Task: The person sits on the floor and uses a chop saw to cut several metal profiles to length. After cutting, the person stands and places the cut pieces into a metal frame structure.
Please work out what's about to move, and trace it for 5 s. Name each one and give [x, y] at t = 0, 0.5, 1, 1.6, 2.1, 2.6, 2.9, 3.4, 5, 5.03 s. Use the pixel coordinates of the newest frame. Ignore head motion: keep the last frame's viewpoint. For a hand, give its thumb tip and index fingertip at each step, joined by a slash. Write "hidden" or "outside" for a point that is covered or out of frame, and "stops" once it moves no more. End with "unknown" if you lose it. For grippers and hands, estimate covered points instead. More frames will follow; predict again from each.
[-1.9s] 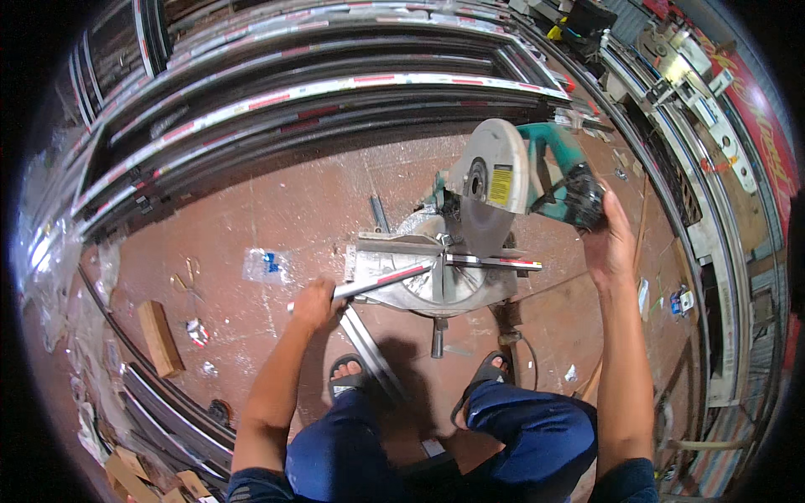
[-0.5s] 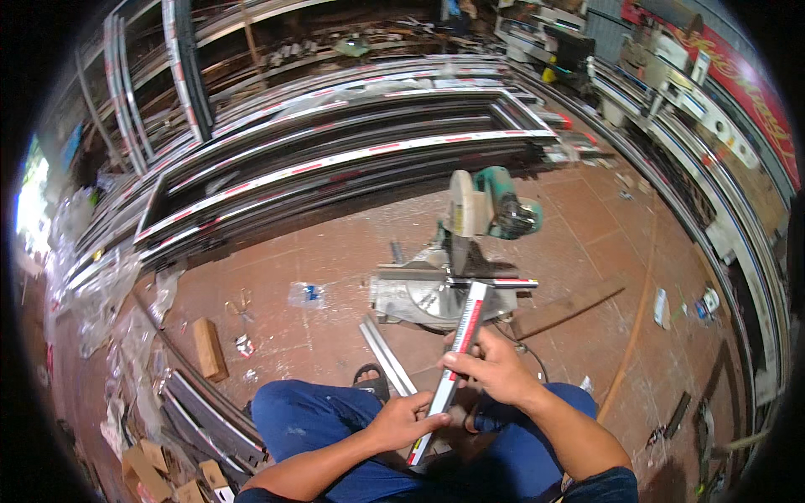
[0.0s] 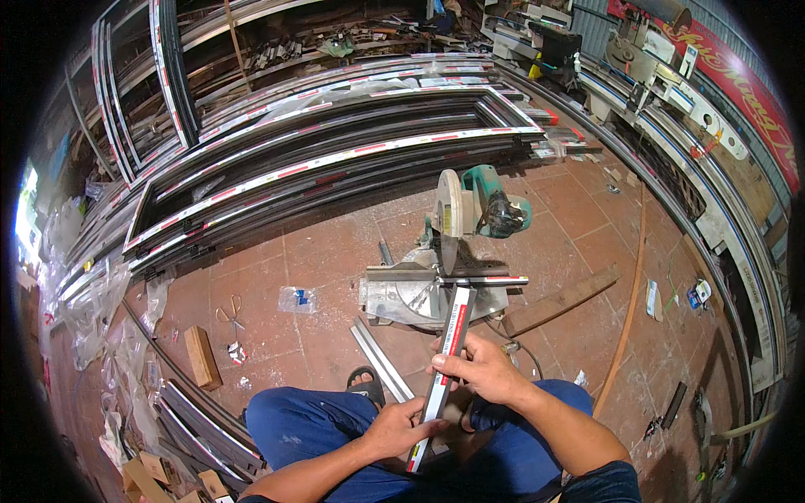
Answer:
metal profile with red and white label film: [439, 380] [462, 376] [459, 382] [457, 388] [450, 392] [446, 393] [447, 395] stops
left hand: [446, 424]/[443, 404] [461, 423]/[462, 413] [457, 423]/[453, 418] [456, 426]/[453, 420] [456, 434]/[448, 420] [452, 436]/[442, 427] [453, 438]/[443, 429] [453, 437]/[440, 430] [449, 445]/[440, 436] [449, 445]/[440, 435]
right hand: [436, 358]/[435, 353] [456, 354]/[455, 348] [464, 346]/[464, 332] [463, 352]/[463, 338] [451, 356]/[448, 342] [448, 356]/[449, 352] [449, 352]/[450, 351] [449, 354]/[451, 352] stops

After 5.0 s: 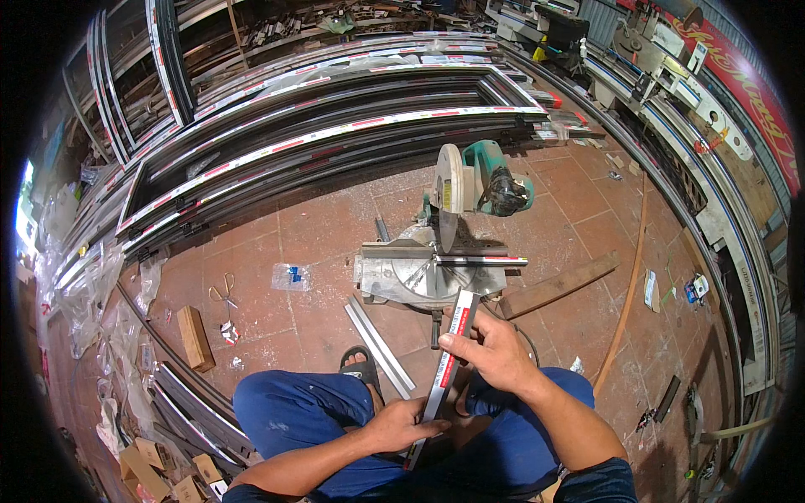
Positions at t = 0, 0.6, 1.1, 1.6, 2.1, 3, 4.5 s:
metal profile with red and white label film: [440, 381] [441, 379] [410, 360] [347, 285] [355, 279] [410, 335] [377, 260]
short metal profile with label film: [482, 260] [482, 260] [482, 260] [482, 260] [487, 273] [427, 348] [482, 257]
chop saw head with green handle: [473, 181] [473, 181] [473, 181] [473, 181] [473, 181] [473, 181] [457, 187]
left hand: [443, 428]/[433, 417] [442, 425]/[433, 418] [413, 387]/[408, 350] [348, 300]/[335, 290] [362, 288]/[368, 269] [417, 329]/[426, 324] [388, 268]/[400, 257]
right hand: [444, 338]/[450, 336] [443, 335]/[451, 331] [448, 348]/[444, 329] [501, 284]/[507, 274] [483, 281]/[484, 267] [422, 352]/[410, 342] [556, 175]/[517, 167]

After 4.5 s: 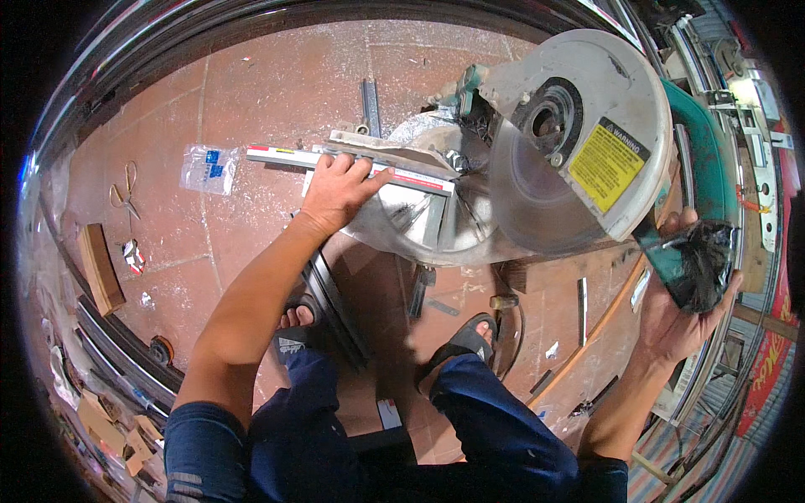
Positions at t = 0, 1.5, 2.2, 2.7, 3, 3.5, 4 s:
chop saw head with green handle: [610, 157] [531, 213] stops
right hand: [741, 279]/[715, 212] [549, 310]/[567, 299] [550, 305]/[562, 301] [547, 309]/[563, 301] [560, 305]/[574, 294] stops

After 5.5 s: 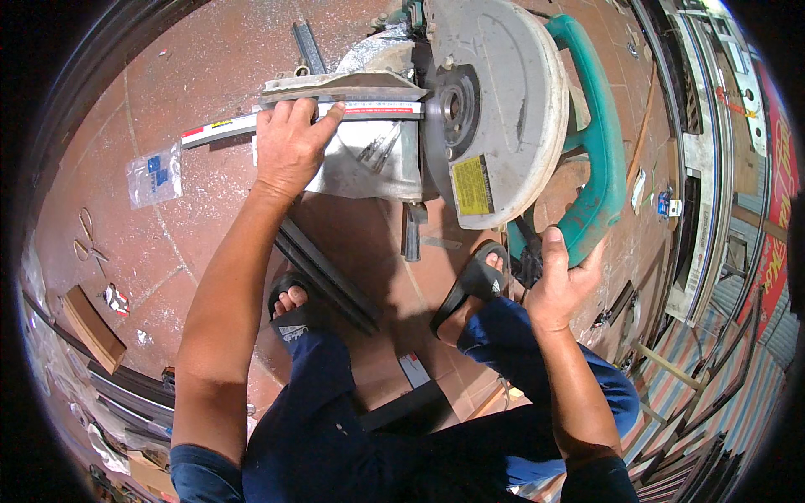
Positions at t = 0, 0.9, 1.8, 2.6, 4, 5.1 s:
metal profile with red and white label film: [299, 117] [293, 118] [296, 127] [258, 242] [201, 243] [199, 239]
pair of dark metal profiles: [322, 273] [322, 273] [322, 273] [322, 273] [322, 273] [304, 273]
chop saw head with green handle: [518, 122] [523, 109] [619, 17] [611, 16] [643, 35] [606, 17]
left hand: [322, 126]/[342, 107] [334, 126]/[343, 109] [268, 146]/[256, 122] [244, 289]/[230, 276] [224, 290]/[224, 292] [312, 228]/[283, 247]
right hand: [552, 226]/[572, 212] [587, 218]/[595, 205] [763, 174]/[739, 113] [749, 162]/[733, 116] [767, 148]/[741, 111] [750, 150]/[719, 103]

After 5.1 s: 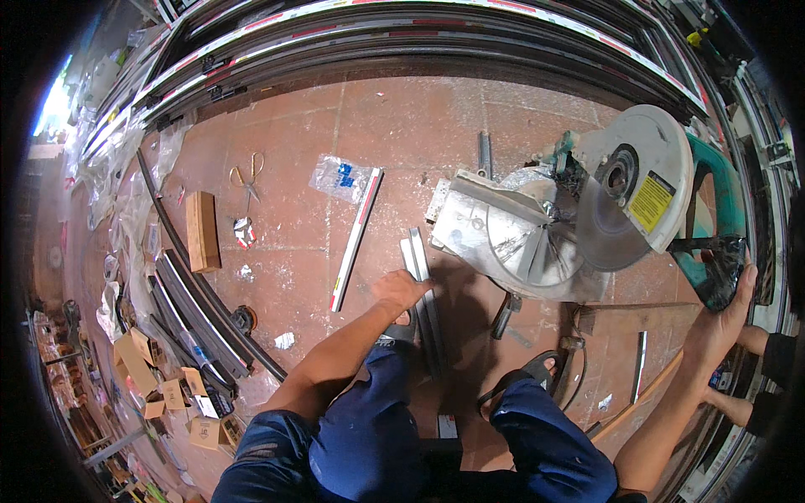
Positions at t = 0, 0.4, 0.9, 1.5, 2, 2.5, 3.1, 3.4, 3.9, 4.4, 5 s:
metal profile with red and white label film: [356, 239] [356, 239] [356, 239] [356, 239] [348, 304] [74, 343] [184, 287] [174, 347] hidden hidden hidden
pair of dark metal profiles: [424, 302] [423, 302] [413, 293] [435, 335] [472, 448] outside [245, 268] [79, 122] hidden hidden hidden
left hand: [436, 282]/[404, 285] [428, 275]/[403, 281] [426, 319]/[418, 283] [394, 302]/[390, 271] [364, 321]/[361, 320] [103, 364]/[113, 359] [229, 283]/[240, 291] [218, 349]/[235, 354] [42, 337]/[54, 352] [49, 319]/[56, 331] unknown
right hand: [751, 276]/[734, 245] [752, 275]/[738, 244] [695, 411]/[715, 335] [448, 347]/[453, 313] [495, 413]/[501, 370] [419, 472]/[434, 448] [290, 289]/[297, 259] [124, 83]/[155, 62] unknown

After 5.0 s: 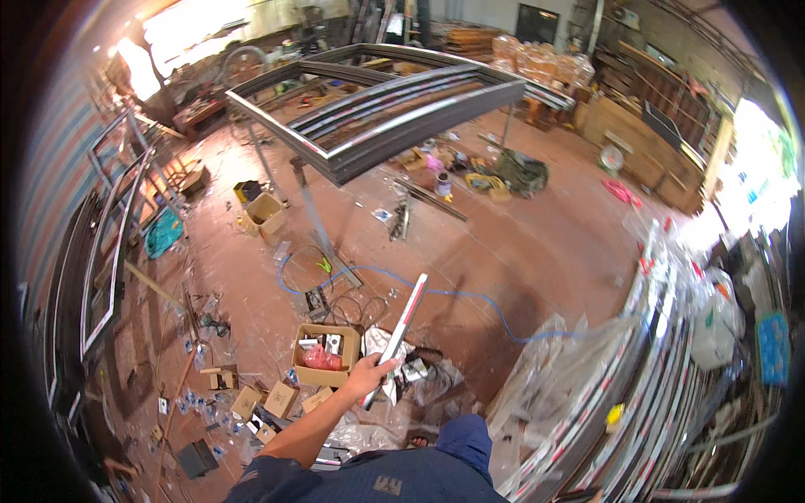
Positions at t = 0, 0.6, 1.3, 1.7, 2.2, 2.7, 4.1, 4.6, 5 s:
metal profile with red and white label film: [395, 341] [383, 185] [313, 128] [311, 129] [305, 134] [305, 134] [514, 66] [508, 69] [496, 75]
pair of dark metal profiles: [579, 495] [567, 212] [456, 105] [436, 100] [434, 99] [435, 99] [546, 92] [536, 79] [545, 90]
left hand: [391, 362]/[387, 370] [397, 203]/[388, 208] [314, 146]/[306, 150] [312, 146]/[302, 148] [307, 151]/[291, 148] [308, 152]/[291, 148] [509, 72]/[515, 66] [518, 68]/[519, 75] [498, 76]/[496, 81]
right hand: [615, 462]/[607, 457] [578, 202]/[566, 201] [457, 98]/[450, 102] [436, 92]/[428, 98] [436, 92]/[425, 97] [436, 92]/[425, 96] [547, 87]/[542, 90] [537, 76]/[534, 79] [544, 87]/[539, 92]

